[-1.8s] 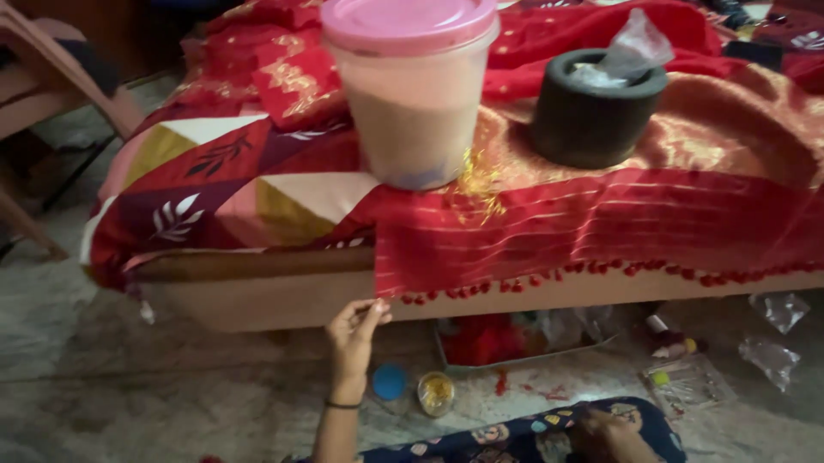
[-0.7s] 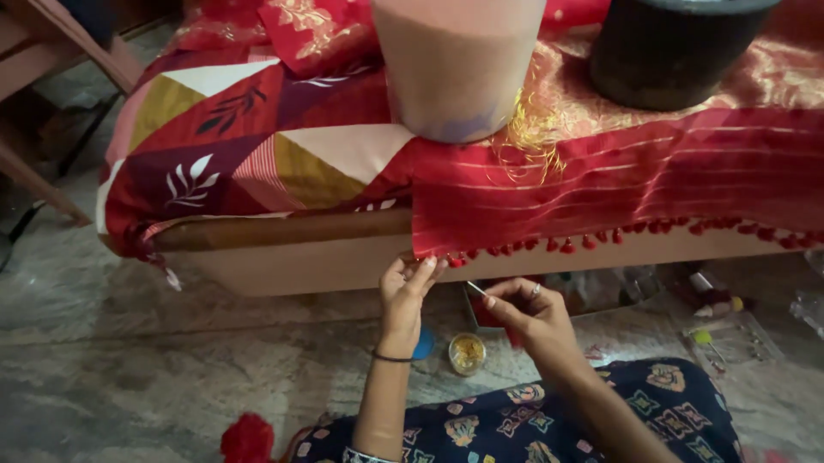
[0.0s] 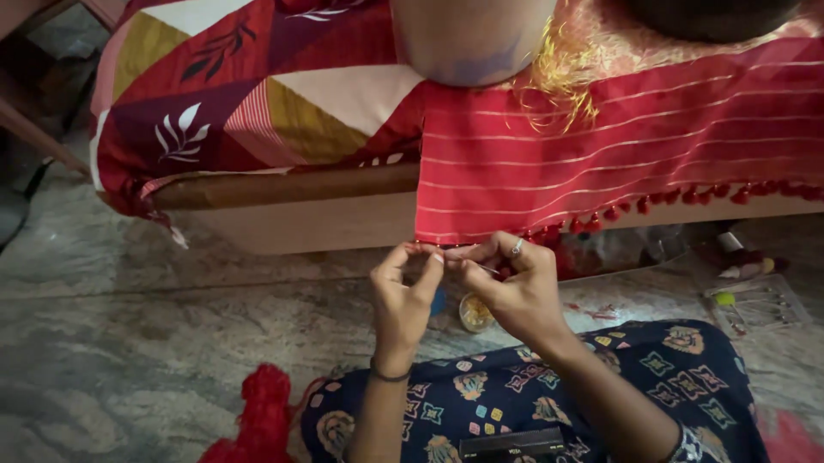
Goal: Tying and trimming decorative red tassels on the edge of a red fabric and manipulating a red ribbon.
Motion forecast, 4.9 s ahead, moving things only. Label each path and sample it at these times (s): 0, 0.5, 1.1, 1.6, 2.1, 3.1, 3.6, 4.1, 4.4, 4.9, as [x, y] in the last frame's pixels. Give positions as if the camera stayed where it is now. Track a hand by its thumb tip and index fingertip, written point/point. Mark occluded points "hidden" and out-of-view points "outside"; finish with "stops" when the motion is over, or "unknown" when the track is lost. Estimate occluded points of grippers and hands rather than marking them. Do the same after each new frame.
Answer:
red striped fabric with tassels: [605, 141] [604, 132] [600, 135] [600, 134] [595, 137] [603, 154] [622, 154] [617, 153] [614, 158] [605, 165]
red thread tassel bundle: [418, 250] [425, 253] [421, 253] [420, 253] [420, 251] [442, 249] [458, 268] hidden hidden hidden
left hand: [438, 255]/[441, 257] [439, 257]/[442, 261] [435, 259]/[436, 260] [431, 260]/[433, 261] [432, 257]/[434, 258] [442, 264]/[438, 263] [459, 279]/[463, 255] [432, 242]/[446, 241] [428, 246]/[443, 239] [418, 252]/[440, 251]
right hand: [466, 263]/[466, 264] [471, 261]/[474, 271] [466, 262]/[471, 273] [460, 263]/[468, 273] [465, 263]/[468, 272] [455, 255]/[459, 238] [477, 268]/[475, 265] [446, 229]/[446, 219] [443, 231]/[440, 223] [440, 233]/[439, 225]

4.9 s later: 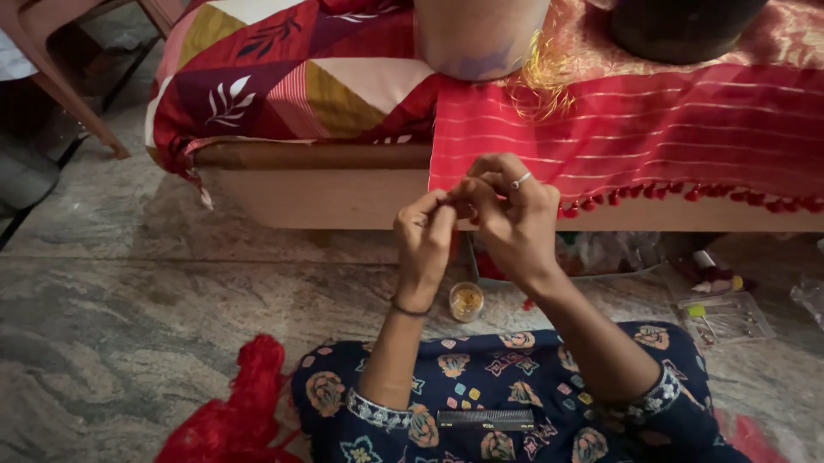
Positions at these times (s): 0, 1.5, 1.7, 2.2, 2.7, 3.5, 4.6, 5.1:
red striped fabric with tassels: [615, 135] [631, 150] [631, 147] [629, 150] [637, 159] [623, 158] stops
red thread tassel bundle: hidden [465, 201] [470, 202] [470, 266] [465, 259] [468, 264] [476, 272] [476, 280]
left hand: [447, 206]/[466, 208] [456, 233]/[471, 235] [456, 233]/[459, 214] [461, 236]/[453, 239] [462, 256]/[453, 262] [460, 259]/[463, 259] [453, 250]/[468, 250] [467, 251]/[466, 249]
right hand: [473, 178]/[473, 171] [494, 138]/[491, 131] [512, 139]/[510, 137] [481, 328]/[475, 325] [483, 237]/[473, 234] [471, 269]/[452, 271] [500, 294]/[487, 312] [489, 340]/[483, 335]

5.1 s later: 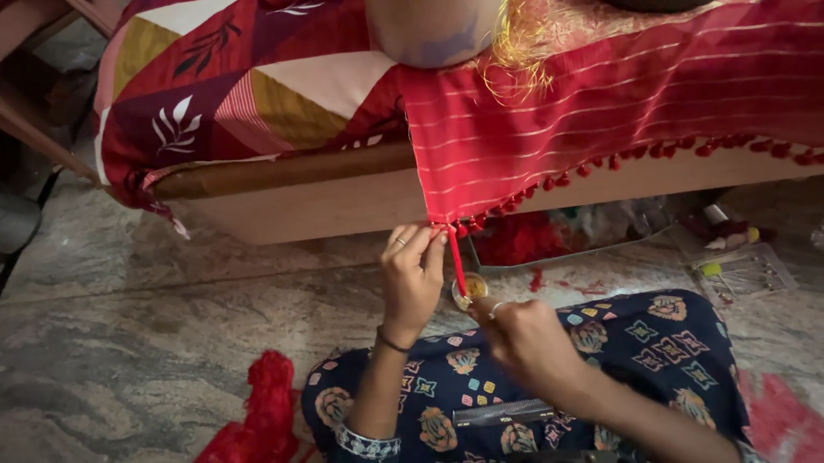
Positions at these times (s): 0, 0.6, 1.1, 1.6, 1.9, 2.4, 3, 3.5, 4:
red striped fabric with tassels: [592, 100] [583, 105] [575, 100] [570, 101] [572, 107] [580, 105] [573, 94] [575, 102] [566, 96]
red thread tassel bundle: [457, 261] [445, 245] [451, 233] [441, 242] [439, 248] [444, 253] [435, 247] [437, 229] [432, 251]
small dark comb: [502, 413] [502, 413] [502, 413] [502, 413] [502, 413] [500, 333] [468, 243] [475, 223] [468, 259]
left hand: [442, 233]/[442, 230] [439, 246]/[450, 238] [426, 227]/[442, 224] [432, 224]/[449, 222] [431, 227]/[449, 224] [434, 227]/[448, 225] [423, 221]/[439, 220] [430, 225]/[440, 220] [419, 227]/[437, 227]
right hand: [479, 320]/[473, 315] [448, 222]/[437, 234] [451, 240]/[439, 246] [442, 240]/[430, 250] [487, 331]/[485, 324] [528, 353]/[496, 321] [508, 254]/[468, 235] [487, 224]/[472, 227] [482, 255]/[466, 260]

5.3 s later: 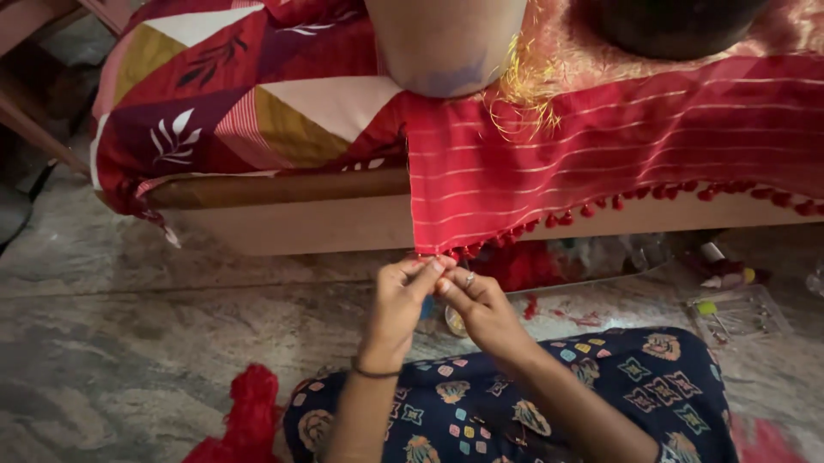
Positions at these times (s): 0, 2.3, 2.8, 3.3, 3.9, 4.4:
red striped fabric with tassels: [603, 141] [651, 124] [604, 132] [600, 135] [588, 125] [594, 148]
red thread tassel bundle: [445, 264] [435, 249] [441, 248] [441, 254] [427, 241] [434, 255]
thin gold thread strand: hidden hidden hidden hidden [443, 232] [422, 240]
left hand: [439, 263]/[451, 264] [439, 258]/[442, 254] [444, 255]/[447, 250] [443, 252]/[450, 252] [431, 247]/[431, 248] [438, 260]/[435, 256]
right hand: [441, 280]/[425, 282] outside/[709, 460] unknown

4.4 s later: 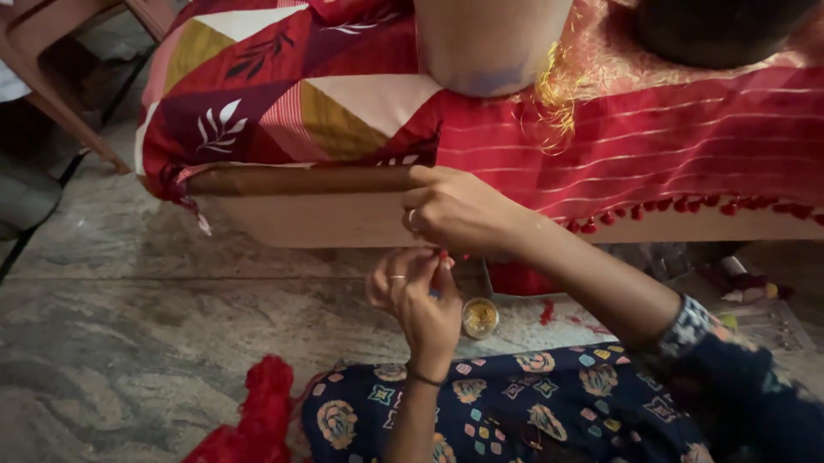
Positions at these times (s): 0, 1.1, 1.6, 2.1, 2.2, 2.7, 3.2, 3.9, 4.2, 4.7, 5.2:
red striped fabric with tassels: [624, 152] [626, 138] [635, 147] [634, 145] [633, 146] [642, 157] [613, 140] [615, 144] [613, 139] [606, 156] [594, 136]
thin gold thread strand: [431, 242] [450, 250] [430, 245] [450, 245] [452, 244] [426, 239] [447, 246] [450, 248] [452, 249] [451, 251] [443, 244]
right hand: [426, 237]/[435, 232] [453, 260]/[449, 249] [443, 258]/[430, 240] [458, 262]/[454, 244] [462, 260]/[457, 244] [427, 239]/[424, 234] [456, 264]/[452, 251] [466, 248]/[463, 245] [464, 252]/[455, 247] [455, 249]/[450, 251] [453, 250]/[454, 247]

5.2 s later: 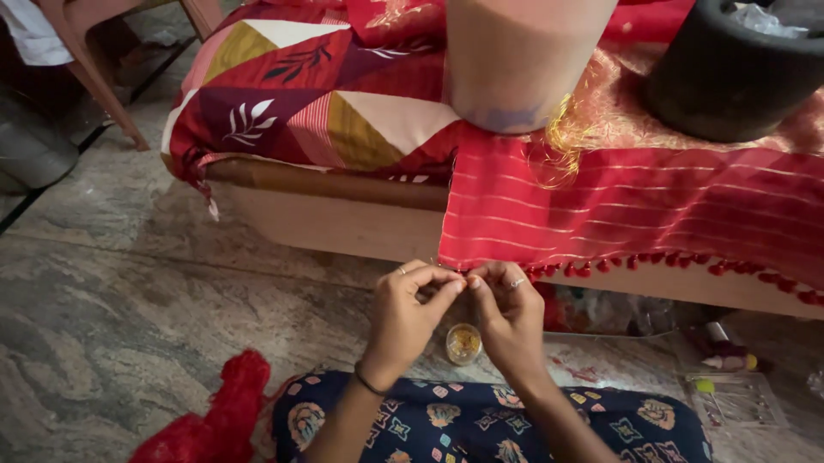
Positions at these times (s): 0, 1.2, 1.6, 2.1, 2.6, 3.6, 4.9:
large dark scissors: outside outside outside outside outside outside [521, 407]
thin gold thread strand: [465, 277] [468, 286] [458, 272] [461, 282] [462, 269] [425, 237] [443, 280]
left hand: [457, 282]/[457, 277] [460, 286]/[459, 279] [456, 278]/[452, 272] [453, 276]/[454, 279] [447, 267]/[445, 276] [453, 267]/[445, 256] [430, 284]/[432, 285]
right hand: [472, 284]/[473, 282] [479, 287]/[476, 284] [473, 278]/[473, 264] [468, 291]/[467, 281] [491, 270]/[492, 268] outside outside

